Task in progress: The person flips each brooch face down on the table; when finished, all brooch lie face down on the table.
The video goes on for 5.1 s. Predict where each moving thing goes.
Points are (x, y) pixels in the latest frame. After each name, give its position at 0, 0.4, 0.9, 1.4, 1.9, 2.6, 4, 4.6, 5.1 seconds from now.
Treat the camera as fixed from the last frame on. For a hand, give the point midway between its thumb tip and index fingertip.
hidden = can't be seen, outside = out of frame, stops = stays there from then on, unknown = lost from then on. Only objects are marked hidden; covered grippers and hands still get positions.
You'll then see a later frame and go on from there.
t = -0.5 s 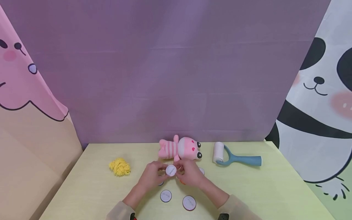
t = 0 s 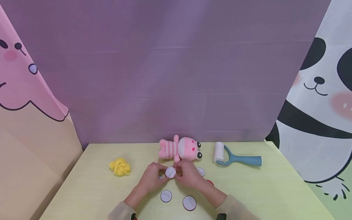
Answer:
round orange and yellow brooch with white back: (184, 180) (184, 180) (184, 180) (184, 180) (186, 178) (186, 180) (187, 168) stops
left hand: (177, 172) (176, 172) (177, 169) (188, 173) (192, 178) (191, 178) (190, 165) (190, 163) (191, 168)
right hand: (180, 170) (180, 171) (184, 167) (193, 167) (195, 174) (195, 178) (197, 165) stops

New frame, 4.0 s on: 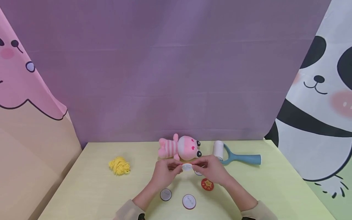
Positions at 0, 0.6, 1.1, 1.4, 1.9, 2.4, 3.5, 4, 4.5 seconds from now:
round orange and yellow brooch with white back: (187, 167) (187, 166) (187, 168) (186, 171) (186, 176) (185, 179) (185, 181) (185, 182) hidden
left hand: (189, 164) (190, 161) (190, 167) (190, 170) (190, 175) (189, 179) (189, 181) (189, 178) (204, 175)
right hand: (197, 164) (197, 162) (197, 163) (195, 166) (194, 174) (192, 177) (190, 180) (195, 177) (212, 172)

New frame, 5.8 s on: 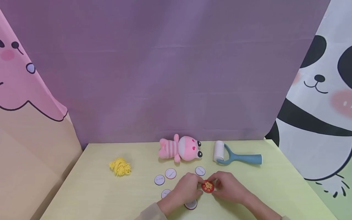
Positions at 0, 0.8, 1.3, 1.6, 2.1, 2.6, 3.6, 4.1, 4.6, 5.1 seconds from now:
round red star brooch with white back: (208, 186) (207, 184) (207, 176) (207, 173) (207, 171) (207, 170) (206, 174) (206, 178) (206, 183) (206, 186)
left hand: (210, 184) (209, 181) (210, 173) (210, 170) (208, 167) (208, 165) (210, 172) (210, 177) (210, 182) (210, 186)
right hand: (214, 184) (214, 184) (215, 176) (216, 173) (216, 170) (216, 167) (215, 170) (214, 176) (212, 181) (212, 184)

